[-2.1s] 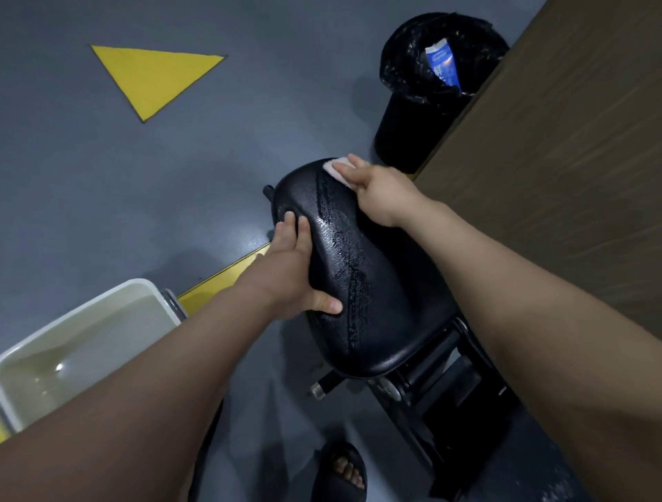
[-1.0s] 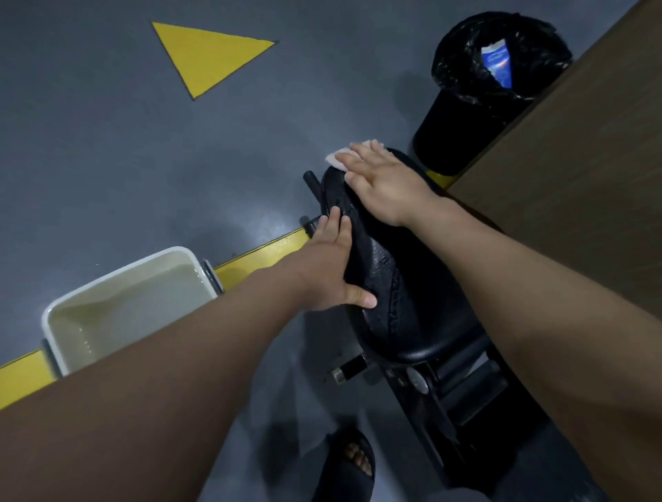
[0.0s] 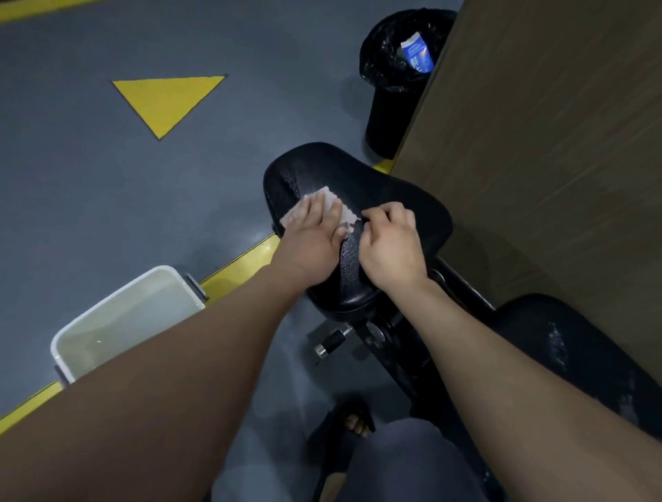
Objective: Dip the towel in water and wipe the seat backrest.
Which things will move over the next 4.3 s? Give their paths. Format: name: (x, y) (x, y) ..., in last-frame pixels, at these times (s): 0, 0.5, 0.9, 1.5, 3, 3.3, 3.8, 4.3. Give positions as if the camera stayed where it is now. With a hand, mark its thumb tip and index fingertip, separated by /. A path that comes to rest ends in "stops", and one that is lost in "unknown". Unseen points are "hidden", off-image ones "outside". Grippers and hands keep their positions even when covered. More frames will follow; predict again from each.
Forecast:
small white cloth: (321, 208) (316, 221) (310, 220) (304, 214) (299, 208) (308, 223) (280, 206) (282, 206)
left hand: (340, 223)/(334, 196) (340, 243)/(339, 214) (318, 231)/(312, 207) (311, 225)/(304, 201) (310, 210)/(304, 199) (309, 232)/(284, 201) (289, 208)/(273, 197) (285, 205)/(266, 195)

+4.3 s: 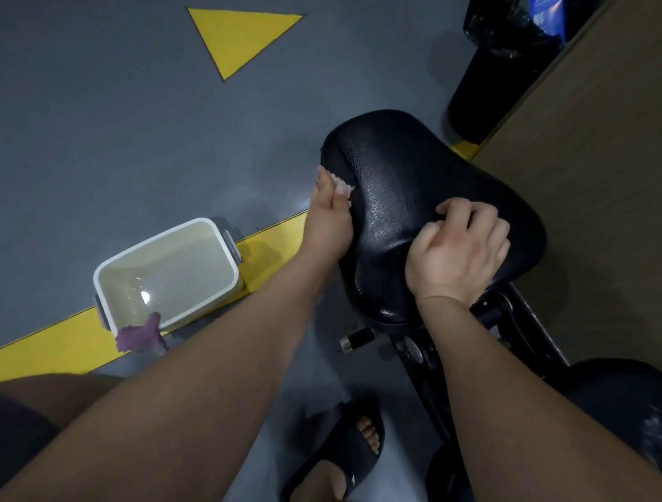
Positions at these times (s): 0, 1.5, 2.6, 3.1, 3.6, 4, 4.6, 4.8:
small white cloth: (337, 183) (347, 133) (362, 279) (354, 268) (357, 274) (343, 231) (336, 191) (333, 171)
left hand: (342, 184)/(322, 167) (342, 128)/(354, 119) (377, 311)/(380, 266) (379, 285)/(361, 244) (349, 276)/(329, 258) (333, 233)/(344, 235) (333, 190)/(345, 196) (328, 168)/(344, 179)

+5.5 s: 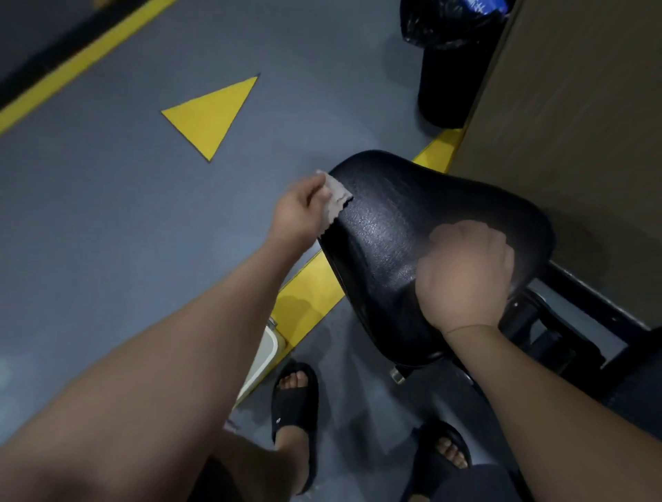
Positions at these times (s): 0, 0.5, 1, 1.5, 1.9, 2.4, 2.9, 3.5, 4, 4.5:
small white cloth: (333, 197) (381, 148) (345, 183) (351, 165) (378, 158) (444, 175) (453, 177) (334, 176) (354, 294) (332, 441)
left hand: (325, 189)/(332, 189) (379, 141)/(376, 160) (345, 179)/(333, 184) (348, 153)/(347, 179) (376, 152)/(379, 161) (439, 168)/(421, 183) (449, 158)/(440, 174) (332, 164)/(341, 179) (359, 294)/(352, 289) (336, 431)/(330, 458)
right hand: (437, 254)/(441, 239) (436, 254)/(440, 236) (430, 256)/(439, 240) (437, 249)/(452, 234) (438, 247)/(451, 231) (443, 246)/(456, 230) (446, 246)/(459, 230) (448, 246)/(459, 230) (446, 247)/(453, 232) (424, 410)/(419, 409)

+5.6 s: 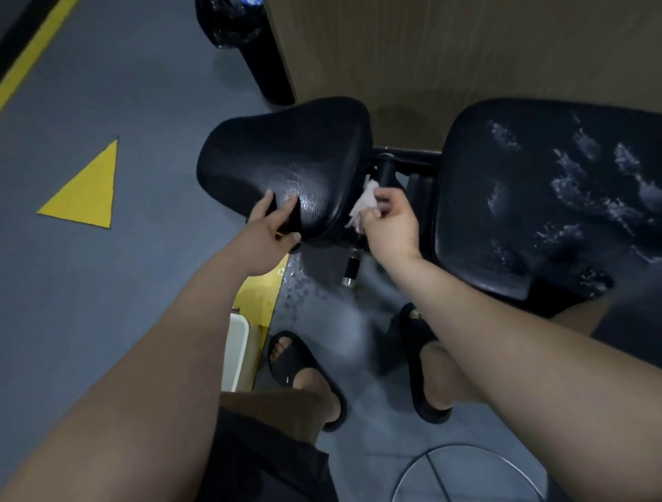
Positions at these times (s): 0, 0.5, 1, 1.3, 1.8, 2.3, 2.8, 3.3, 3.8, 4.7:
small white cloth: (364, 204) (327, 264) (324, 239) (339, 239) (339, 209) (334, 129) (329, 141) (365, 205) (367, 169) (367, 145)
left hand: (294, 232)/(293, 197) (271, 238)/(294, 197) (267, 245)/(293, 197) (269, 244)/(296, 196) (295, 210)/(289, 184) (283, 202)/(287, 181) (287, 196)/(286, 179) (311, 157)/(305, 139) (313, 156)/(302, 139) (308, 159)/(296, 141)
right hand: (366, 208)/(368, 194) (321, 281)/(328, 270) (312, 250)/(316, 250) (331, 244)/(343, 245) (337, 224)/(343, 204) (336, 147)/(332, 146) (339, 155)/(332, 155) (366, 213)/(373, 189) (372, 178)/(372, 162) (367, 154)/(371, 137)

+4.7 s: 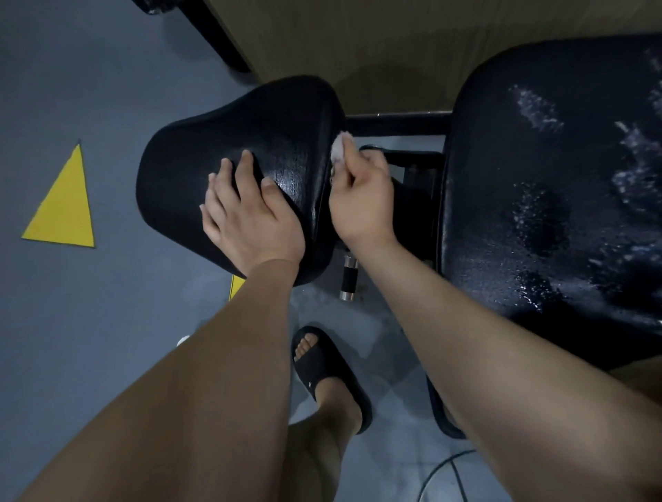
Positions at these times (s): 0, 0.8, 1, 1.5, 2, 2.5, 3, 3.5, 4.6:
small white cloth: (339, 148) (325, 90) (332, 84) (343, 102) (329, 83) (287, 63) (246, 73) (326, 78) (191, 110)
right hand: (341, 161)/(345, 133) (333, 112)/(323, 91) (341, 87)/(325, 94) (356, 115)/(338, 100) (342, 99)/(319, 84) (306, 75)/(291, 71) (240, 63)/(242, 94) (327, 74)/(309, 82) (195, 111)/(212, 123)

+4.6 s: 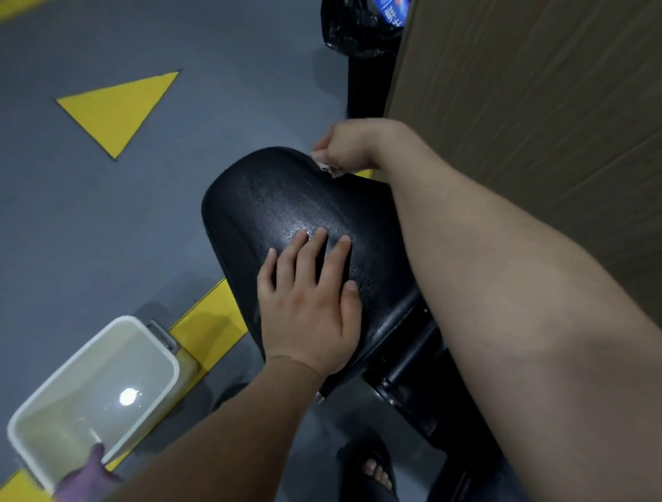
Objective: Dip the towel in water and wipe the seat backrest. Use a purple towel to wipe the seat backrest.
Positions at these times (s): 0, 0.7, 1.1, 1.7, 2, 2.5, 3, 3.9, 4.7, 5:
small white cloth: (328, 166) (398, 201) (384, 215) (308, 198) (252, 221) (271, 343) outside outside hidden hidden
purple towel: (87, 480) (87, 480) (87, 480) (87, 480) (87, 480) (87, 480) (87, 480) (87, 480) (74, 486) (27, 471)
left hand: (344, 279)/(337, 240) (346, 281)/(338, 242) (348, 282)/(342, 237) (282, 343)/(238, 244) (283, 342)/(238, 242) (245, 363)/(250, 319) outside/(467, 489) (54, 432)/(70, 396) (67, 495)/(66, 481) (24, 484)/(11, 490)
right hand: (323, 159)/(326, 175) (387, 185)/(380, 187) (410, 235)/(379, 207) (354, 209)/(325, 190) (307, 220)/(276, 217) (336, 336)/(312, 332) outside (271, 452)/(254, 438) (82, 488)/(85, 468) (55, 464)/(53, 455)

